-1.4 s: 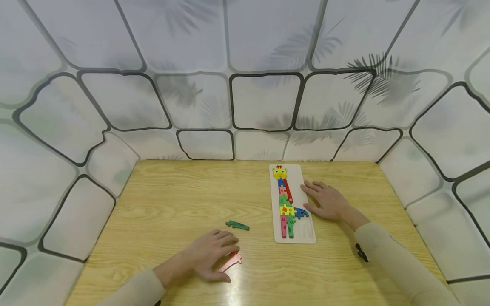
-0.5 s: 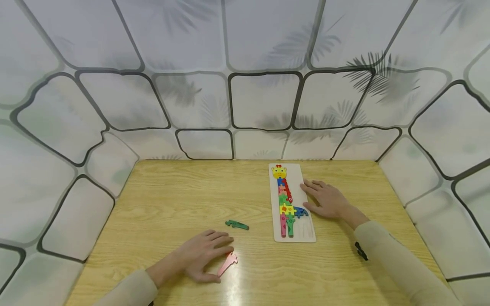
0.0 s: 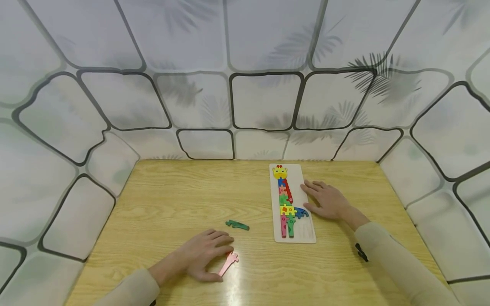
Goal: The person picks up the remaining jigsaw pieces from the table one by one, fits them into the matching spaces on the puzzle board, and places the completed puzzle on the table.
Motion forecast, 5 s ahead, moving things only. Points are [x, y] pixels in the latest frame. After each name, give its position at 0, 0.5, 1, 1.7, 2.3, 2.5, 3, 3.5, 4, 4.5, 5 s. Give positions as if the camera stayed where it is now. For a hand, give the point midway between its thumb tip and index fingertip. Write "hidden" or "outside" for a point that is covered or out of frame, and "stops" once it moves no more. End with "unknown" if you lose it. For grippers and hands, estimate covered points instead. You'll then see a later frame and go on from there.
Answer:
orange leg-shaped puzzle piece: [229, 263] [231, 261] [240, 254] [249, 241] [258, 231] [262, 229] [270, 225] [278, 223] [286, 223] [291, 224] [297, 225]
left hand: [229, 263] [231, 261] [240, 255] [249, 242] [257, 231] [261, 231] [270, 227] [278, 224] [286, 224] [290, 227] [296, 227]

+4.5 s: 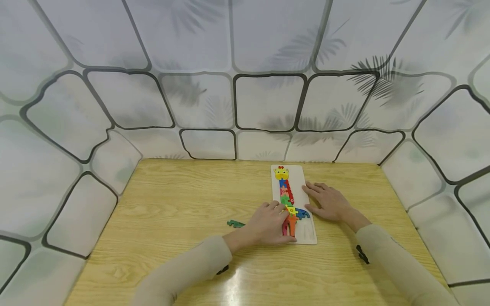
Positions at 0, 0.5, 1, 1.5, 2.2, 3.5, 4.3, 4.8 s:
orange leg-shaped puzzle piece: [292, 224] [298, 225] [301, 225] stops
left hand: [292, 227] [297, 228] stops

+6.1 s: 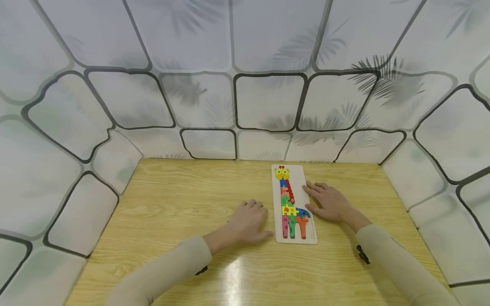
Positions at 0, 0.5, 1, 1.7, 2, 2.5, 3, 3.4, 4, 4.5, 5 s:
left hand: [269, 223] [256, 221] [244, 222] [233, 224] [230, 225] [230, 225] [230, 224] [229, 222] [230, 218] [232, 216] [234, 221]

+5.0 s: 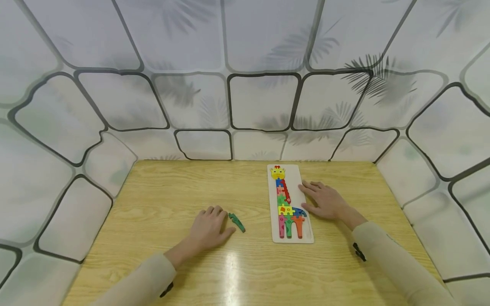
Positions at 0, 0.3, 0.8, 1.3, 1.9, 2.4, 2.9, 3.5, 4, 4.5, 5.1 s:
dark green leg-shaped puzzle piece: [237, 222] [237, 222] [238, 222] [241, 223] [248, 222] [257, 222] [266, 225] [276, 226] [283, 227] [289, 227] [296, 229]
left hand: [230, 222] [233, 224] [236, 225] [240, 225] [248, 224] [258, 222] [267, 225] [277, 227] [283, 227] [290, 227] [297, 228]

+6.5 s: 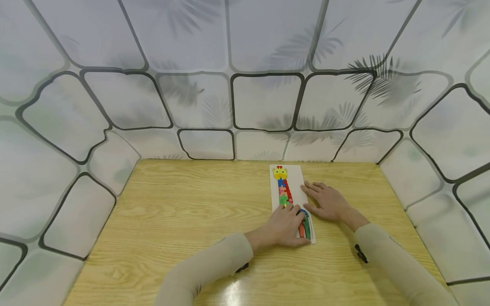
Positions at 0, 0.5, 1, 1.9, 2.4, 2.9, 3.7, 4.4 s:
left hand: [307, 227] [309, 226] [310, 225] [309, 225] [309, 226] [309, 226] [305, 225] [288, 220]

